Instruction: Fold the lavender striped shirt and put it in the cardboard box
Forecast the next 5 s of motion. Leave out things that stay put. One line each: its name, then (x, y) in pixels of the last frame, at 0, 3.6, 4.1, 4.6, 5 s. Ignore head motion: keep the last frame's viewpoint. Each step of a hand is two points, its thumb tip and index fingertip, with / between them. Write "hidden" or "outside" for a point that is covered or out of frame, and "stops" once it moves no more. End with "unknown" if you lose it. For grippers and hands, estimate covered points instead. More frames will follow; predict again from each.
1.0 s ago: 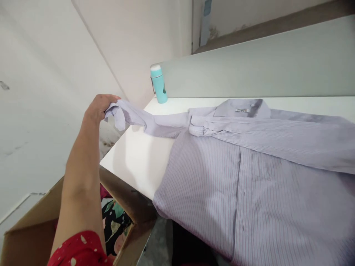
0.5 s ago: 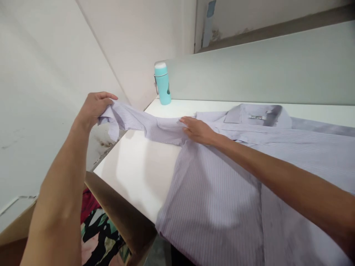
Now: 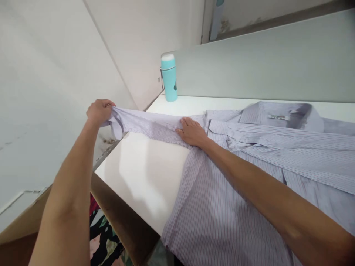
lavender striped shirt: (280, 186) (276, 174) (278, 177) (282, 186) (282, 193)
left hand: (108, 109)/(113, 106) (132, 130)/(128, 130) (120, 125)/(119, 123) (123, 131)/(117, 129) (122, 128)/(118, 127)
right hand: (177, 129)/(181, 120) (177, 130)/(181, 121) (176, 130)/(182, 121) (177, 131)/(179, 119) (171, 142)/(172, 144)

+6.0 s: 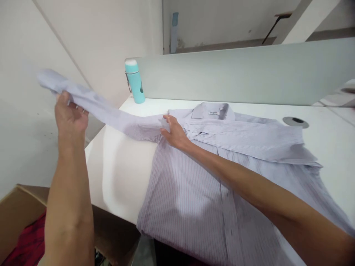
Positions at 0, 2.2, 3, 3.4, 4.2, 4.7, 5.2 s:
lavender striped shirt: (221, 166) (221, 174) (219, 175) (220, 176) (219, 176) (217, 177) (215, 177)
right hand: (161, 129)/(162, 116) (311, 159)/(303, 154) (312, 161)/(311, 149) (317, 161)/(309, 157) (320, 160)/(315, 159) (312, 159)/(315, 159) (321, 161)/(312, 159)

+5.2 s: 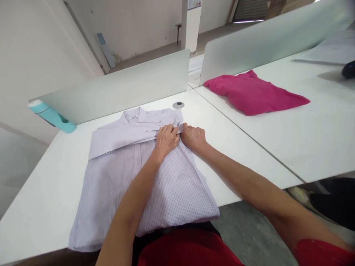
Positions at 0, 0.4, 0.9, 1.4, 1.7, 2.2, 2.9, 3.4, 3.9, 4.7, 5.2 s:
lavender striped shirt: (140, 170) (143, 169) (140, 175) (139, 172) (140, 169) (141, 167) (137, 168) (135, 170) (138, 170) (134, 175) (134, 175)
left hand: (177, 133)/(177, 132) (180, 137)/(179, 135) (134, 145)/(134, 139) (86, 161)/(88, 160) (95, 151)/(90, 153) (98, 149)/(92, 144) (145, 144)/(146, 138) (147, 145)/(149, 139) (148, 146)/(149, 140) (147, 147)/(146, 138) (145, 147)/(146, 138)
right hand: (184, 131)/(184, 130) (184, 135)/(188, 131) (178, 140)/(178, 135) (178, 139)/(178, 134) (177, 138)/(176, 133) (178, 134)/(177, 128) (175, 136)/(173, 129) (161, 140)/(160, 130) (168, 122)/(171, 115) unknown

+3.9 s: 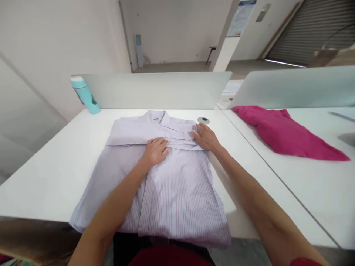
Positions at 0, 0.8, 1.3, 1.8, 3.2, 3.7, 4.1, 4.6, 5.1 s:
lavender striped shirt: (155, 168) (152, 173) (152, 173) (152, 173) (152, 173) (155, 171) (157, 172) (161, 173) (162, 174)
left hand: (167, 148)/(169, 143) (165, 149)/(167, 141) (164, 149)/(166, 141) (165, 148)/(167, 142) (77, 242)/(98, 219) (89, 228)/(88, 226) (84, 223)/(86, 215) (106, 241)/(121, 215) (150, 254)/(148, 234)

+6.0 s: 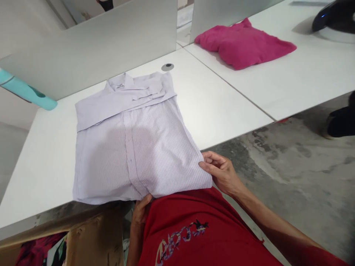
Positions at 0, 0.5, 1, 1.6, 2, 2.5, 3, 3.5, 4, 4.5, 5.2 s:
lavender striped shirt: (132, 134) (133, 135) (133, 136) (134, 136) (136, 134) (138, 134) (136, 134) (140, 132) (142, 134) (145, 133) (145, 132)
left hand: (150, 195)/(148, 183) (150, 193)/(147, 182) (151, 194)/(151, 184) (150, 191)/(150, 183) (150, 192)/(149, 181) (151, 193)/(151, 181) (152, 189)/(154, 181) (145, 189)/(149, 176) (147, 191)/(149, 177) stops
right hand: (198, 162)/(199, 163) (198, 145)/(193, 132) (180, 149)/(173, 133) (183, 119)/(183, 120) (186, 115)/(187, 116) (175, 122)/(170, 113) (185, 118)/(177, 107) (187, 127)/(181, 118) (189, 136)/(178, 135) (129, 123)/(127, 125) (131, 125)/(126, 127)

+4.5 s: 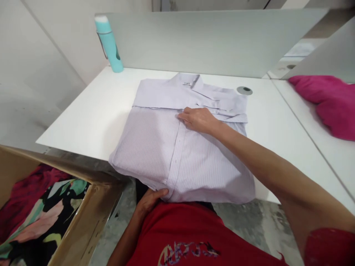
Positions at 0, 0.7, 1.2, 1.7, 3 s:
right hand: (185, 119)/(179, 119) (186, 122)/(176, 121) (185, 121)/(181, 121) (187, 118)/(185, 120) (258, 223)/(252, 216)

